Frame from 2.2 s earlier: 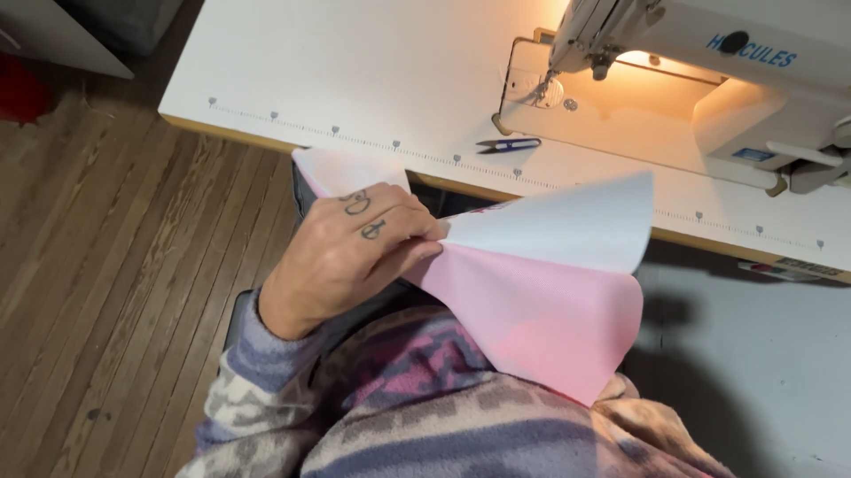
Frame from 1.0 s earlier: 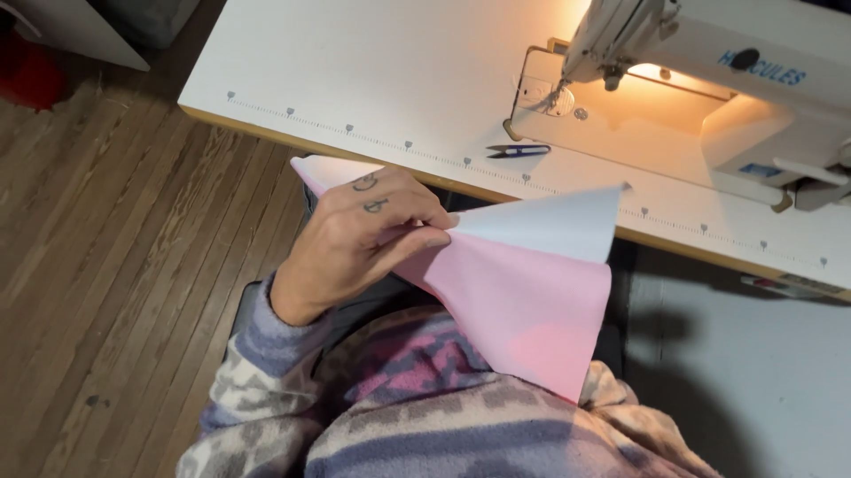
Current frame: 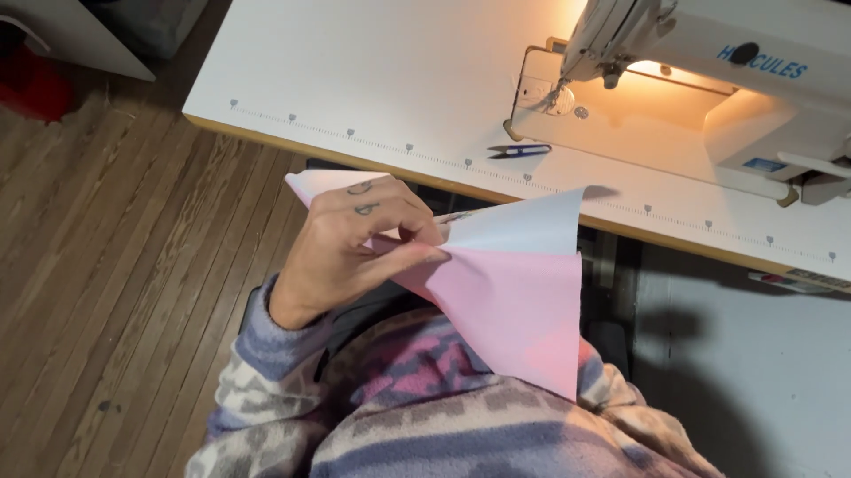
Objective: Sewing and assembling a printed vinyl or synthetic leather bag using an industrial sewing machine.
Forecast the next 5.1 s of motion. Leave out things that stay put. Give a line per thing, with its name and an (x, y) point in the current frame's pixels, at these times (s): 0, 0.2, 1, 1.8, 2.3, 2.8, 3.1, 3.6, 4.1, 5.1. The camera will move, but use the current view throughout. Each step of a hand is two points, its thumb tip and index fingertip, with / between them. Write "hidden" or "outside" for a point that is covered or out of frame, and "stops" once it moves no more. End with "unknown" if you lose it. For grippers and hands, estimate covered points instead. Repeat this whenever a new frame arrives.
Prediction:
pink and white printed bag: (472, 272) (474, 276) (469, 283) (459, 295) (458, 298) (451, 293) (451, 293) (452, 302) (448, 305) (445, 312)
left hand: (438, 258)/(429, 242) (446, 263)/(445, 238) (442, 272)/(441, 252) (446, 277)/(445, 264) (449, 278)/(450, 257) (441, 270)/(448, 255) (452, 266)/(452, 241) (456, 277)/(459, 249) (458, 278)/(465, 259) (456, 283)/(465, 262)
right hand: (480, 285)/(484, 253) (476, 281)/(484, 249) (474, 265)/(492, 239) (476, 269)/(494, 250) (478, 266)/(495, 248) (469, 268)/(488, 248) (464, 257)/(493, 240) (472, 257)/(504, 248) (486, 250)/(503, 248) (474, 264)/(490, 261)

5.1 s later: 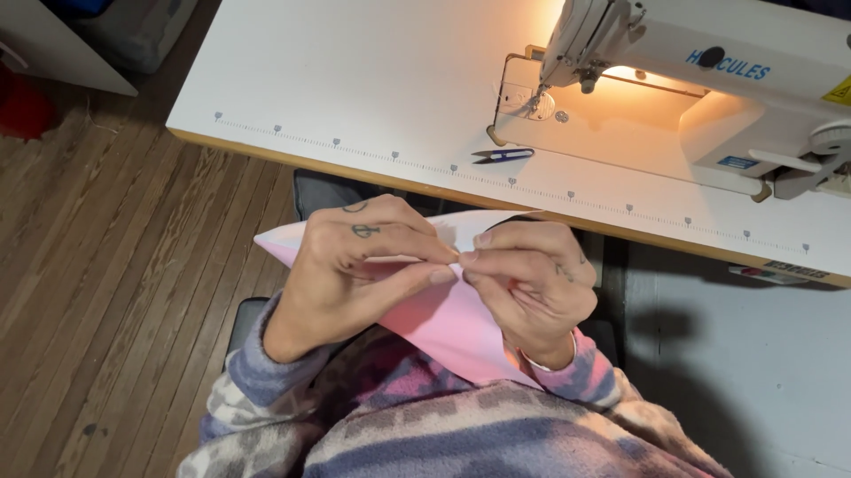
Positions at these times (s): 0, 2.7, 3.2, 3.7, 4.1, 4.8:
pink and white printed bag: (432, 305) hidden hidden (283, 262) (252, 156) (302, 127)
right hand: (460, 259)/(475, 254) (305, 56)/(287, 34) (408, 130)/(456, 81) (300, 60)/(303, 36) (296, 118)/(298, 88) (322, 118)/(314, 86)

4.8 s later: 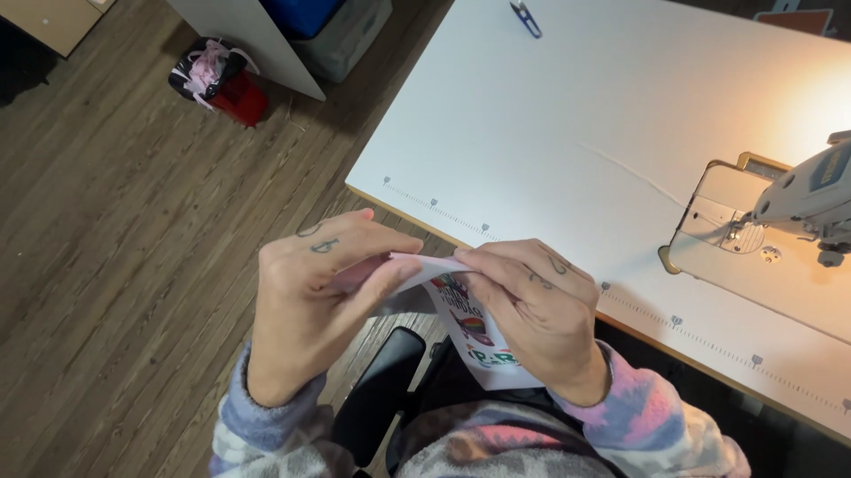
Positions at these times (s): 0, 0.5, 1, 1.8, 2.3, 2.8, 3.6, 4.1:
pink and white printed bag: (445, 305) (442, 312) (446, 313) (532, 244) (560, 253) (570, 264) (593, 276) (607, 275)
left hand: (414, 264)/(410, 240) (431, 267)/(427, 245) (425, 267)/(428, 247) unknown
right hand: (468, 274)/(467, 250) (457, 271)/(465, 254) (461, 276)/(467, 259) (684, 169)/(665, 157) (664, 235)/(659, 227) (698, 220)/(691, 222) (699, 246)/(715, 230) (702, 255)/(722, 227)

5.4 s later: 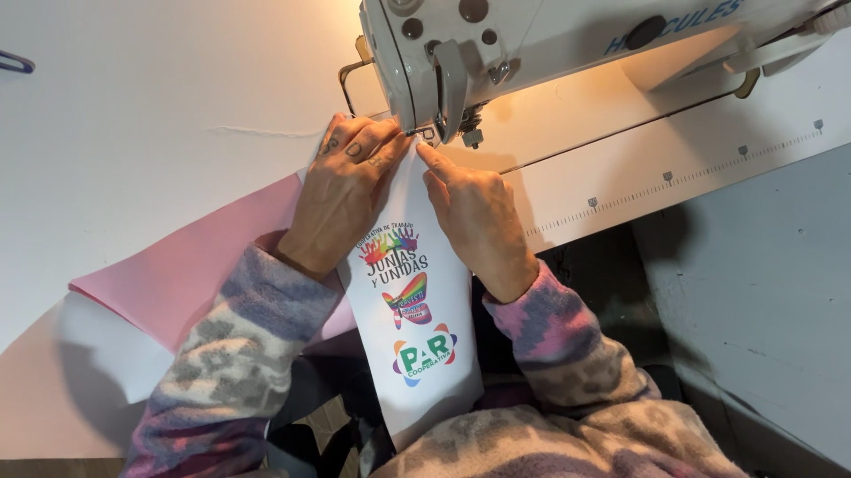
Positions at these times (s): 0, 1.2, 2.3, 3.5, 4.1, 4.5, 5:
pink and white printed bag: (359, 292) outside (287, 408) (319, 379) (341, 310) (351, 269) (342, 266)
left hand: (392, 167)/(405, 130) outside (456, 448)/(469, 430) (356, 271)/(356, 256) (393, 169)/(392, 157) (395, 130)/(395, 114) (387, 110)/(391, 91)
right hand: (427, 179)/(420, 142) outside/(278, 437) (328, 245)/(333, 230) (374, 271)/(381, 257) (405, 180)/(416, 170) (422, 167)/(410, 131) (428, 159)/(410, 104)

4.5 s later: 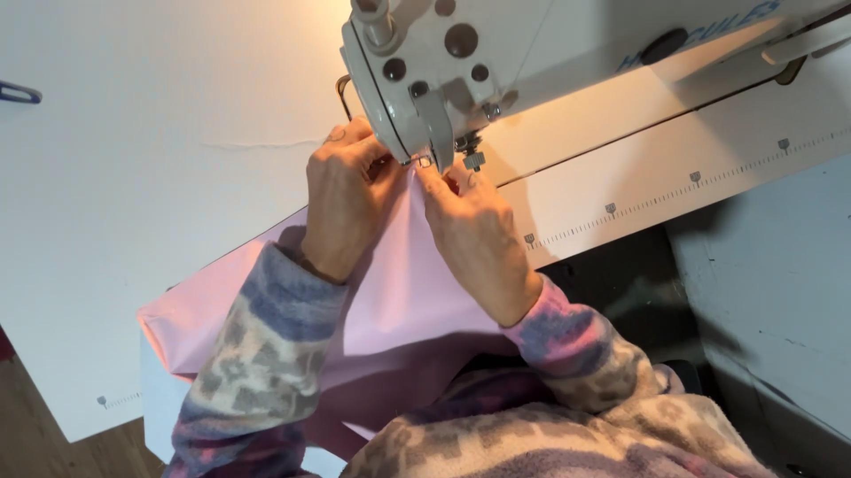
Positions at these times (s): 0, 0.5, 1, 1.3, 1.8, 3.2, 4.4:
pink and white printed bag: (366, 305) (356, 301) (358, 306) (347, 306) (358, 321) (371, 326) (373, 322)
left hand: (405, 160)/(405, 144) (396, 140)/(399, 120) (393, 136)/(388, 134) (395, 137)/(387, 138) (399, 138)/(391, 136) (396, 144)/(392, 141) (399, 145)/(394, 141)
right hand: (434, 197)/(421, 161) (439, 186)/(419, 133) (431, 173)/(422, 149) (439, 214)/(443, 197) (440, 222)/(445, 213) (445, 226)/(454, 224) (447, 224)/(456, 224)

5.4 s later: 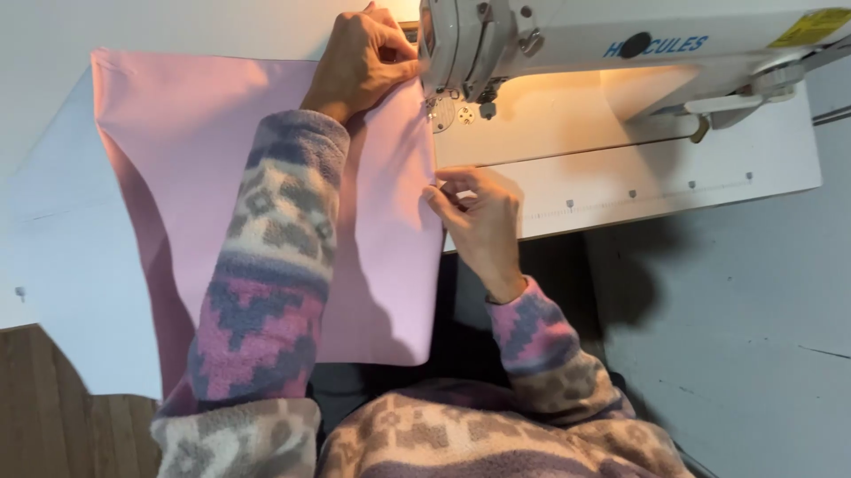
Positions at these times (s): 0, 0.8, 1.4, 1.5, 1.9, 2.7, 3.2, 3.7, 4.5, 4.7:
pink and white printed bag: (226, 219) (258, 199) (267, 194) (255, 213) (278, 215) (285, 203) (277, 195) (281, 186) (287, 191) (288, 195)
left hand: (417, 65)/(417, 51) (413, 274)/(415, 230) (346, 315)/(334, 294) (345, 323)/(329, 306) (395, 345)/(386, 327) (283, 259)/(273, 200) (403, 187)/(434, 148) (406, 186)/(430, 160) (394, 207)/(432, 184) (396, 211)/(433, 187)
right hand: (429, 189)/(437, 177) (445, 237)/(432, 239) (441, 198)/(426, 208) (444, 179)/(431, 188) (436, 146)/(428, 158) (427, 158)/(455, 141) (427, 177)/(453, 162) (438, 222)/(421, 233) (436, 222)/(435, 234) (433, 234)/(448, 241)

